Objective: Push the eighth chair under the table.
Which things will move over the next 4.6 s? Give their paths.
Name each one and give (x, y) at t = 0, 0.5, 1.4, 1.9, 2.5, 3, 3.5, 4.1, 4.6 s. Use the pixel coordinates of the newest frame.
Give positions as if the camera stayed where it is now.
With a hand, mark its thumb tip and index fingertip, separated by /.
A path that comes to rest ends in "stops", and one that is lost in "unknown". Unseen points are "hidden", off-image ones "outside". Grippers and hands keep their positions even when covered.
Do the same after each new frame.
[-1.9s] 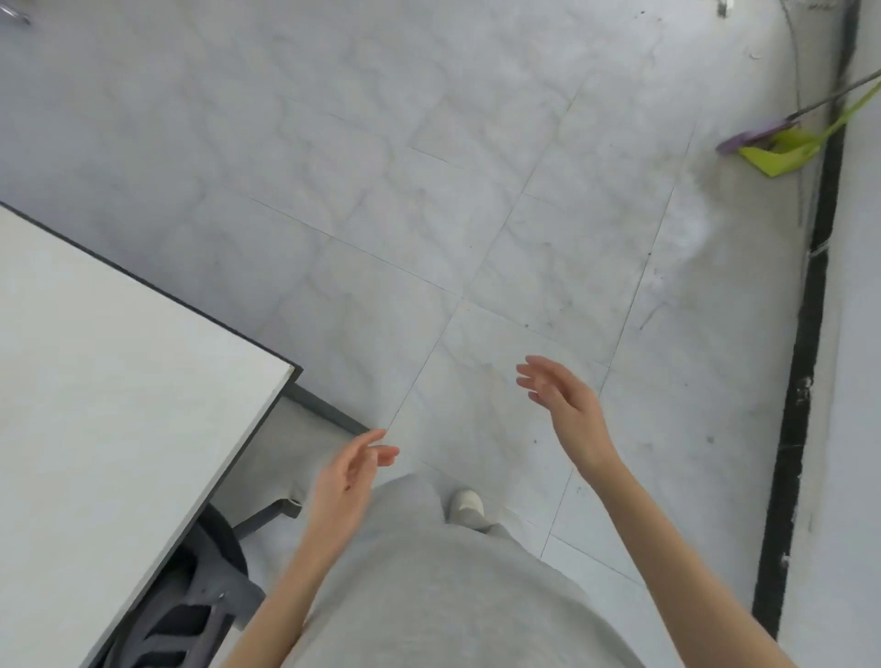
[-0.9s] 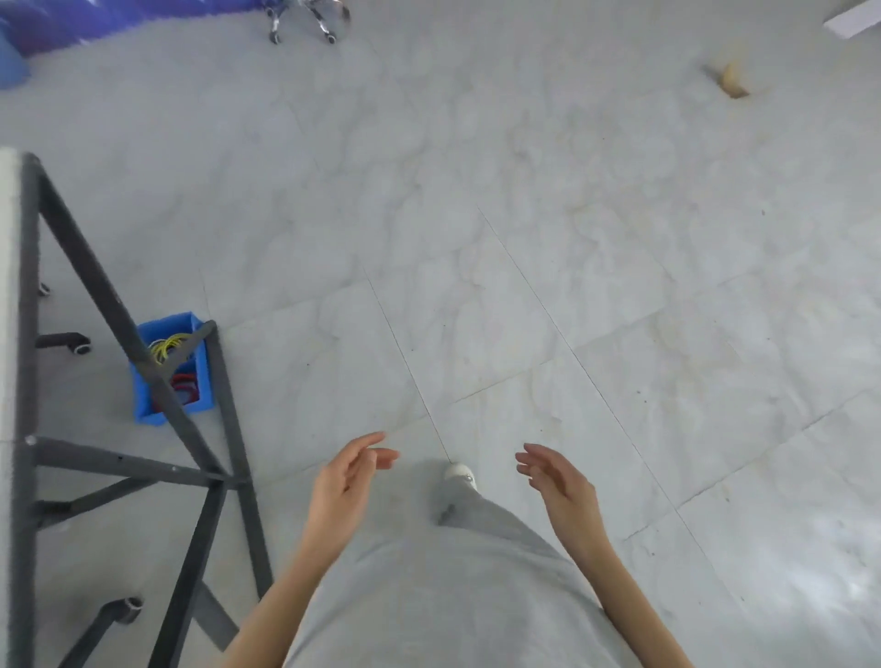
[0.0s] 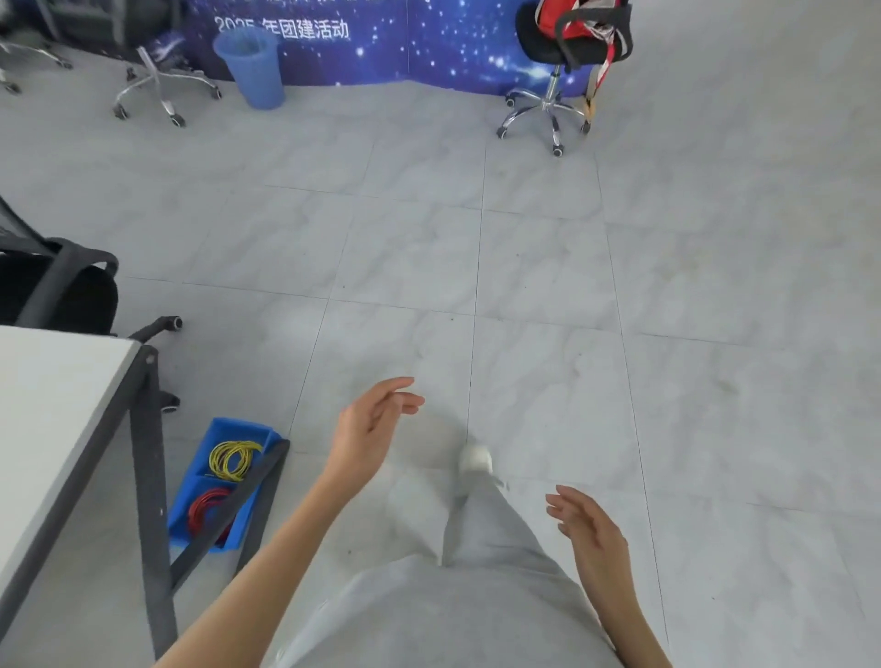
black mesh office chair with black base: (55, 282) (55, 282) (55, 282) (55, 282) (55, 282) (55, 282) outside outside outside
left hand: (395, 399)/(417, 387) (354, 276)/(361, 260) (204, 40)/(204, 24) (128, 56)/(122, 48) outside outside outside outside outside
right hand: (566, 512)/(552, 495) (450, 181)/(436, 175) (287, 42)/(276, 37) outside outside outside outside outside outside

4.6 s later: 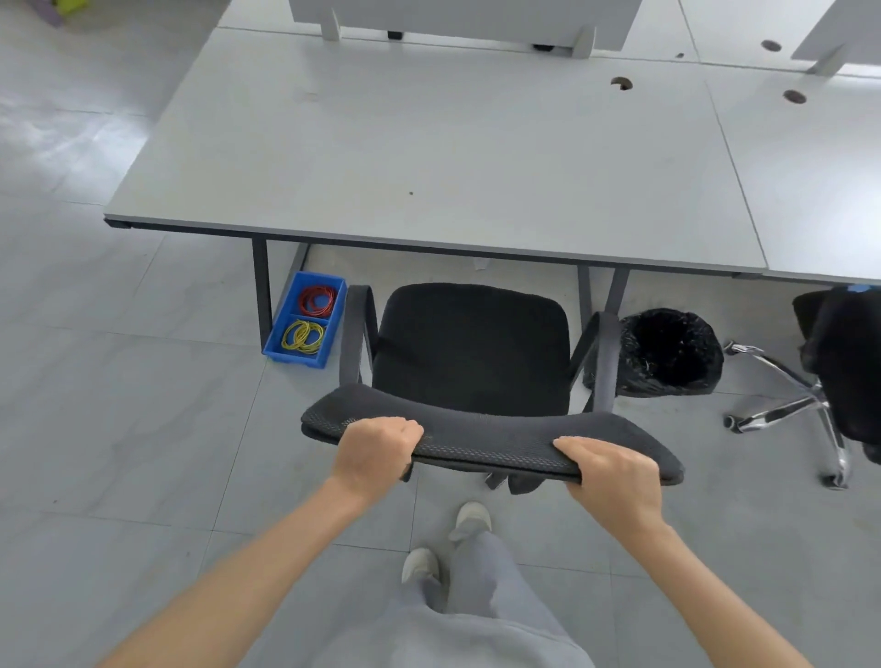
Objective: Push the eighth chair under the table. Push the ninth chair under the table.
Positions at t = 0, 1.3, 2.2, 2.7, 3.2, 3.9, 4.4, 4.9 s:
black mesh office chair with black base: (475, 393) (449, 341) (449, 339) (456, 328) (471, 312) stops
left hand: (390, 450)/(400, 456) (375, 300)/(389, 296) (374, 279)/(387, 272) (398, 271)/(406, 256) (463, 306)/(481, 308) (831, 567)/(856, 594) outside outside
right hand: (574, 487)/(563, 452) (525, 332)/(526, 315) (523, 309)/(520, 293) (523, 273)/(524, 258) (565, 369)/(563, 349) outside outside outside

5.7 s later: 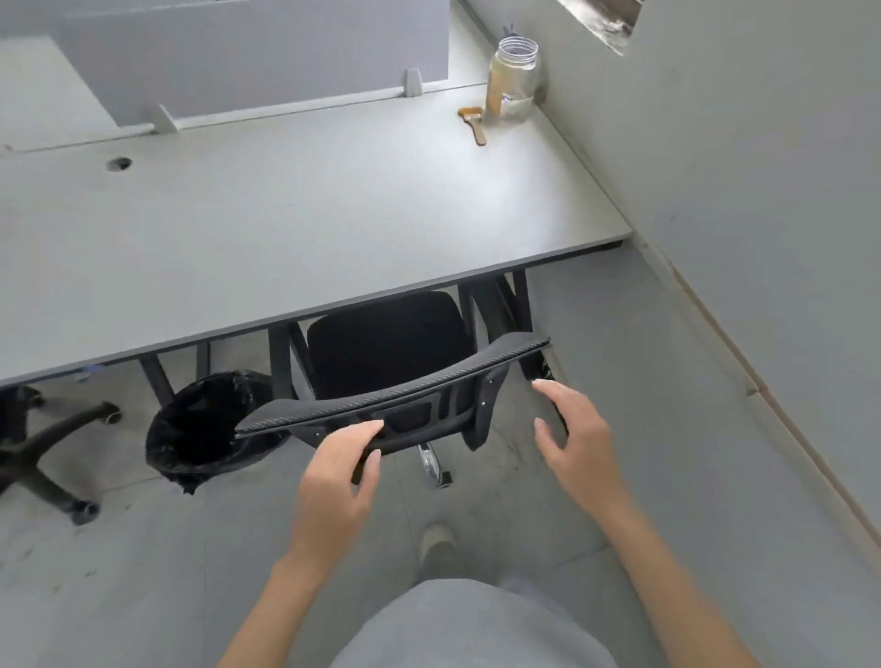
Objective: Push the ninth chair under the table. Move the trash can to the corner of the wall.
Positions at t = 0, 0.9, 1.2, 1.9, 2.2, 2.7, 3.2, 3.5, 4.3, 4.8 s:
black mesh office chair with chrome base: (396, 375) (418, 374) (406, 371) (378, 418) (379, 434) (407, 368) (391, 410) (398, 383) (398, 370) (412, 347)
left hand: (376, 451)/(379, 423) (425, 415)/(412, 396) (361, 350)/(356, 350) (294, 522)/(287, 507) (270, 538)/(265, 534) (330, 372)/(317, 375) (268, 441)/(263, 437) (287, 369)/(279, 372) (313, 329)/(309, 322) (158, 465)/(168, 444)
right hand: (538, 421)/(534, 383) (510, 310)/(497, 310) (468, 323)/(468, 329) (466, 434)/(459, 431) (467, 475)/(442, 452) (461, 325)/(448, 317) (436, 381)/(425, 382) (431, 337)/(424, 325) (419, 301)/(418, 295) (325, 351)/(299, 348)

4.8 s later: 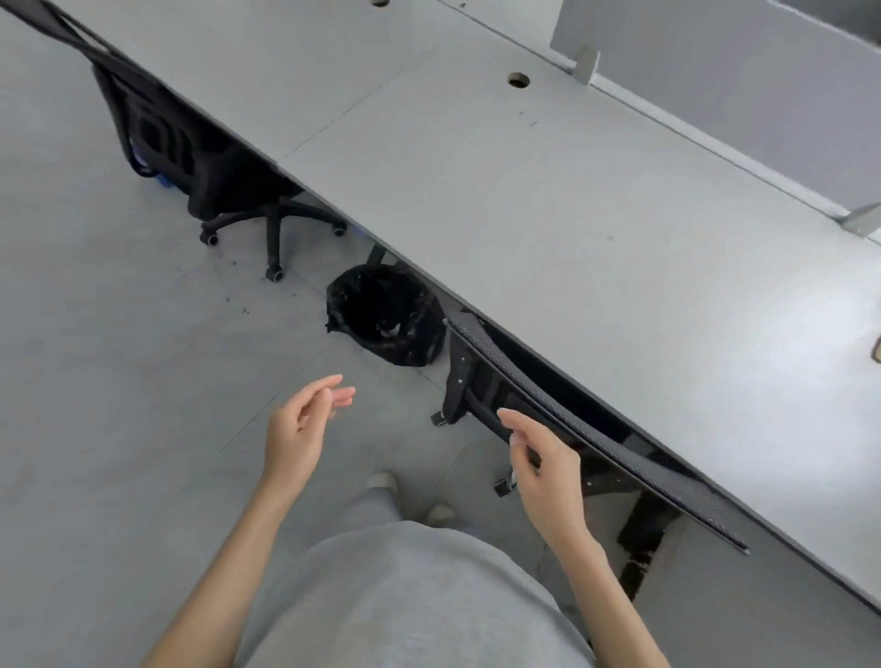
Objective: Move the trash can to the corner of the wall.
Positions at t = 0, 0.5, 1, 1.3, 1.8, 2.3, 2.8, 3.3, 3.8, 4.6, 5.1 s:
trash can with black liner: (385, 314) (385, 314) (385, 314) (385, 314) (385, 314) (371, 314) (359, 337) (315, 355) (131, 433) outside outside
left hand: (326, 391)/(345, 381) (179, 364)/(197, 354) (145, 220)/(155, 215) (207, 250)/(219, 252) (294, 295)/(302, 295) (348, 302)/(348, 297) (330, 312)/(340, 304) (291, 318)/(307, 310) (141, 346)/(192, 344) outside outside
right hand: (515, 440)/(499, 414) (360, 373)/(343, 352) (257, 327)/(259, 307) (286, 324)/(289, 305) (333, 355)/(338, 353) (385, 341)/(394, 342) (382, 366)/(391, 367) (336, 402)/(360, 403) (52, 556)/(95, 574) outside outside

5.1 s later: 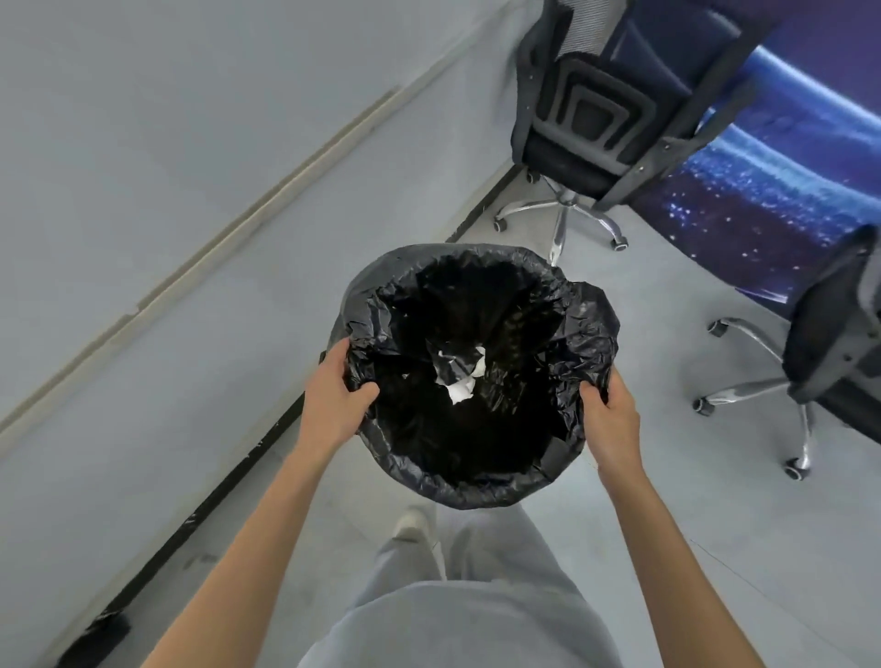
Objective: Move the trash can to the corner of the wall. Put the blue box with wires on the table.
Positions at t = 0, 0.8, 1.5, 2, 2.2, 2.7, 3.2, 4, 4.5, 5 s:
trash can with black liner: (472, 375) (511, 207) (504, 237) (489, 238) (489, 234) (489, 233) (489, 233) hidden hidden hidden
left hand: (375, 386)/(358, 334) (460, 196)/(455, 178) (465, 228)/(459, 213) (454, 230)/(446, 220) (457, 225)/(449, 223) (515, 176)/(517, 181) (589, 171)/(604, 174) outside outside outside
right hand: (587, 379)/(591, 348) (574, 209)/(580, 200) (546, 239)/(549, 241) (522, 232)/(536, 229) (530, 232)/(542, 235) (563, 181)/(562, 182) (672, 262)/(680, 239) (810, 464)/(835, 472) outside outside

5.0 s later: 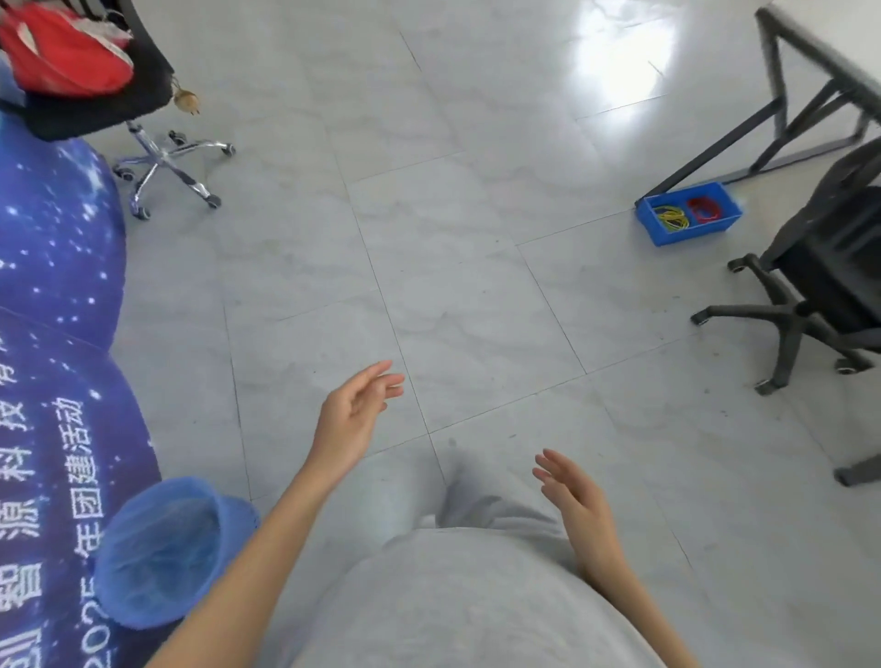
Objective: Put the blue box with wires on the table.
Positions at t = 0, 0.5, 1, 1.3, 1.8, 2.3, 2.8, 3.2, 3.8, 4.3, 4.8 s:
blue box with red and yellow wires: (688, 213) (688, 213) (688, 213) (688, 213) (688, 213) (688, 213) (688, 213) (686, 215) (653, 233) (640, 262) (637, 267)
left hand: (381, 383)/(392, 364) (427, 193)/(436, 186) (516, 15)/(526, 13) outside outside (662, 65)/(664, 75) (649, 172)/(648, 180) (648, 204)/(645, 211) (618, 220)/(617, 230) (636, 217)/(643, 224) (650, 212)/(650, 212)
right hand: (547, 486)/(539, 453) (541, 155)/(535, 133) (598, 74)/(597, 53) (638, 53)/(642, 35) (691, 2)/outside (663, 98)/(668, 100) (645, 200)/(647, 201) (641, 228)/(643, 228) (626, 241)/(622, 242) (632, 270)/(628, 277) (645, 279)/(637, 284)

